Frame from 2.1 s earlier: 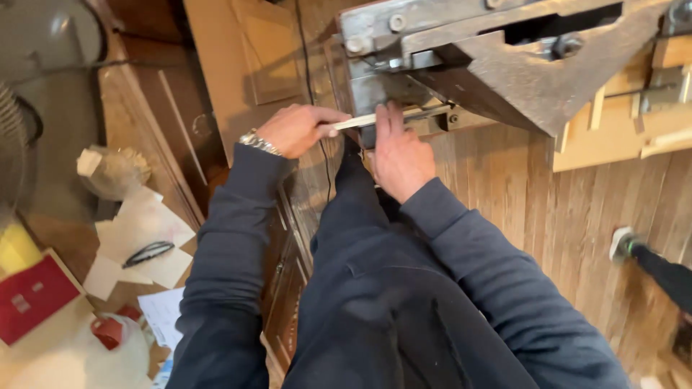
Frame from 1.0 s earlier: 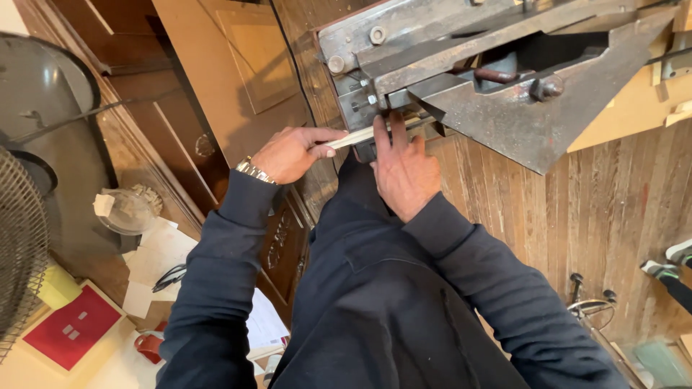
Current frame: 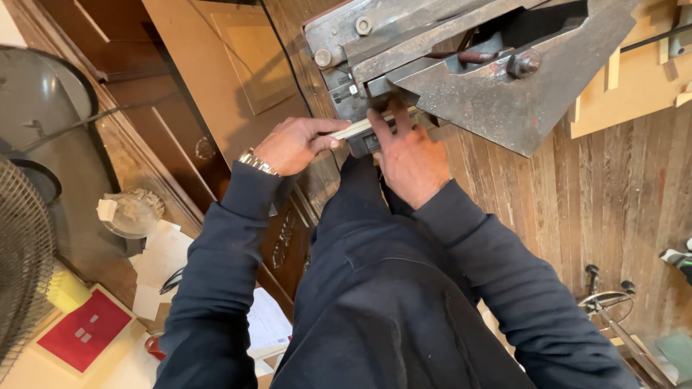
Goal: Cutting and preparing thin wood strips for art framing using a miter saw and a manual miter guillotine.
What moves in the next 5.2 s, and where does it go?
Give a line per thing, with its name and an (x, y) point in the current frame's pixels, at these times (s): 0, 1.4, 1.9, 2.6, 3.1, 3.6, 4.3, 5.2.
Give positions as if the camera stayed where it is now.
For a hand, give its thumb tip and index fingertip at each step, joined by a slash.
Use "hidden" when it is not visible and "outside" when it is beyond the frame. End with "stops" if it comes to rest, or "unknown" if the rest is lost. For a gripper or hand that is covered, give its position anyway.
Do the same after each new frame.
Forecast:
pale wood strip: (362, 128) (353, 130) (357, 128) (357, 130) (248, 157) (233, 196) (286, 200) (436, 263)
pale wood strip: hidden hidden hidden hidden (239, 160) (226, 197) (279, 201) (419, 248)
left hand: (335, 142)/(347, 123) (315, 150)/(327, 132) (318, 148)/(330, 131) (321, 148)/(334, 131) (217, 185)/(236, 168) (245, 229)/(270, 226) (287, 250)/(315, 233) (379, 309)/(389, 269)
right hand: (376, 158)/(371, 111) (380, 165)/(373, 115) (383, 165)/(376, 112) (387, 163)/(379, 112) (383, 158)/(379, 118) (393, 129)/(396, 123) (384, 131)/(381, 117) (397, 202)/(402, 192)

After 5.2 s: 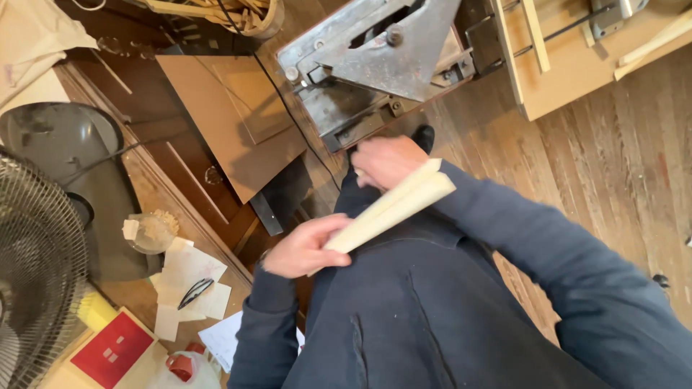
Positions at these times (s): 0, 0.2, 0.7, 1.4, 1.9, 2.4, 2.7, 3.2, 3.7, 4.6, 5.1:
pale wood strip: (391, 214) (454, 153) (567, 85) (549, 60) (560, 30) (561, 8) (569, 5) (569, 5) (569, 5) hidden hidden
pale wood strip: (378, 207) (454, 139) (560, 67) (561, 49) (549, 32) (525, 35) (527, 47) (595, 44) (682, 183) outside outside
thin wood strip: hidden hidden (546, 5) (546, 5) (546, 5) (546, 5) (546, 5) (586, 54) outside outside outside
short wood strip: hidden hidden (673, 32) (673, 32) (673, 32) (673, 32) (673, 32) (673, 32) (673, 32) (587, 106) outside
left hand: (349, 260)/(358, 231) (428, 208)/(428, 193) (515, 116)/(518, 116) (533, 92)/(534, 84) (530, 84)/(527, 75) (514, 81)/(507, 74) (513, 91)/(507, 84) (540, 105)/(538, 87) (624, 137)/(631, 124) (572, 123)/(562, 108) outside
right hand: (363, 179)/(367, 171) (430, 179)/(422, 171) (557, 100)/(546, 95) (561, 63)/(543, 62) (565, 51)/(556, 51) (563, 18)/(570, 13) (522, 32)/(530, 25) (546, 91)/(538, 82) (635, 182)/(611, 189) outside outside

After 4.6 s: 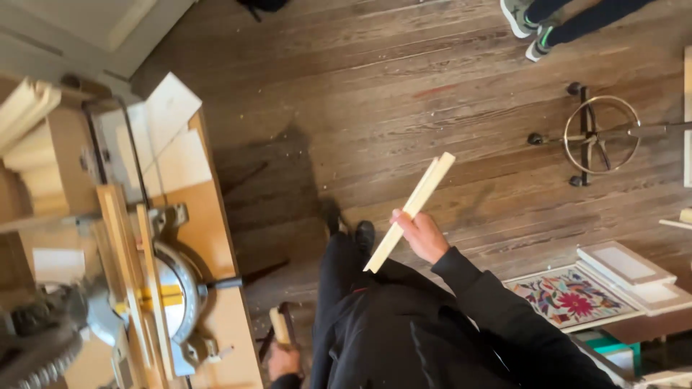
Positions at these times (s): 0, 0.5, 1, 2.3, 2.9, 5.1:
pale wood strip: (412, 212) (399, 10) outside outside stops
thin wood strip: (407, 209) outside outside hidden hidden hidden
short wood strip: (281, 330) (363, 19) outside hidden hidden hidden
left hand: (292, 339)/(278, 343) (357, 54)/(361, 36) outside outside outside unknown
right hand: (398, 214)/(395, 226) (382, 20)/(378, 44) outside outside outside unknown

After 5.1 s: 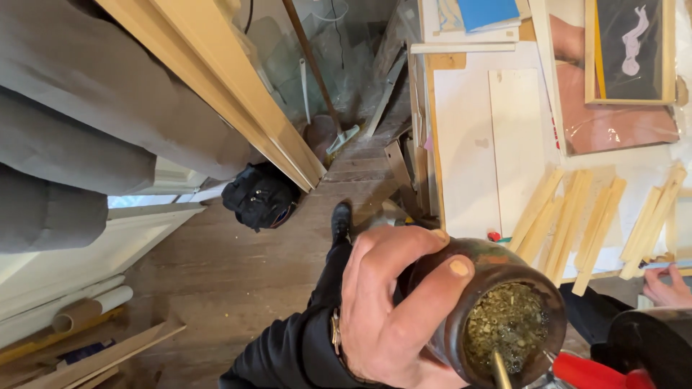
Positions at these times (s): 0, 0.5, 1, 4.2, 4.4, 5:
mate gourd with metal straw: (492, 313) (503, 311) (519, 313) (498, 284) (501, 279) (518, 293)
steel thermos with red spout: hidden hidden outside (644, 331) (624, 326) (560, 162)
left hand: (511, 337)/(456, 260) (524, 332)/(466, 262) (535, 355)/(481, 261) (522, 315)/(470, 230) (525, 310)/(476, 227) (542, 330)/(489, 244)

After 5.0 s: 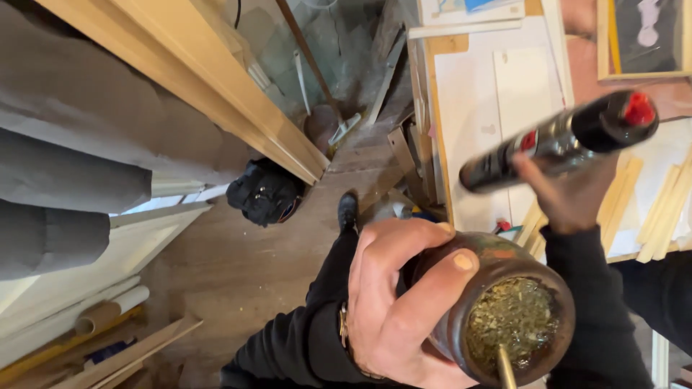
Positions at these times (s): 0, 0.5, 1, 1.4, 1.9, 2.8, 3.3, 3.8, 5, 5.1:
mate gourd with metal straw: (497, 308) (481, 258) (517, 193) (484, 130) (472, 109) hidden hidden hidden hidden hidden
steel thermos with red spout: (557, 146) (532, 40) (518, 37) (544, 18) (544, 18) hidden hidden hidden hidden hidden
left hand: (528, 344)/(462, 258) (499, 279)/(444, 221) (530, 226)/(482, 138) (484, 159)/(481, 99) (470, 131)/(468, 86) outside outside outside outside outside
right hand: (518, 165)/(570, 128) (513, 56)/(575, 16) (531, 38)/(562, 12) (542, 65)/(574, 48) (470, 266)/(471, 261) outside outside outside outside outside

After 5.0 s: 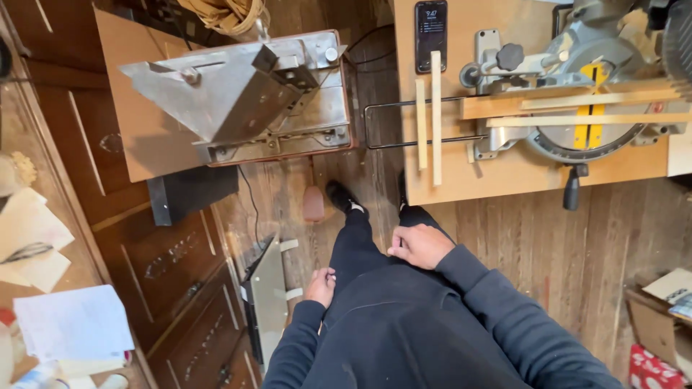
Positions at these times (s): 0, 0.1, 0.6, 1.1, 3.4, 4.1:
long pale wood strip: hidden hidden hidden hidden outside (436, 120)
left hand: (331, 276)/(332, 271) (322, 273)/(324, 267) (309, 262)/(309, 259) (330, 254)/(328, 253) (480, 245)/(473, 240) (420, 301)/(417, 296)
right hand: (390, 252)/(399, 248) (383, 250)/(392, 247) (389, 255)/(398, 254) outside outside (460, 180)/(453, 183)

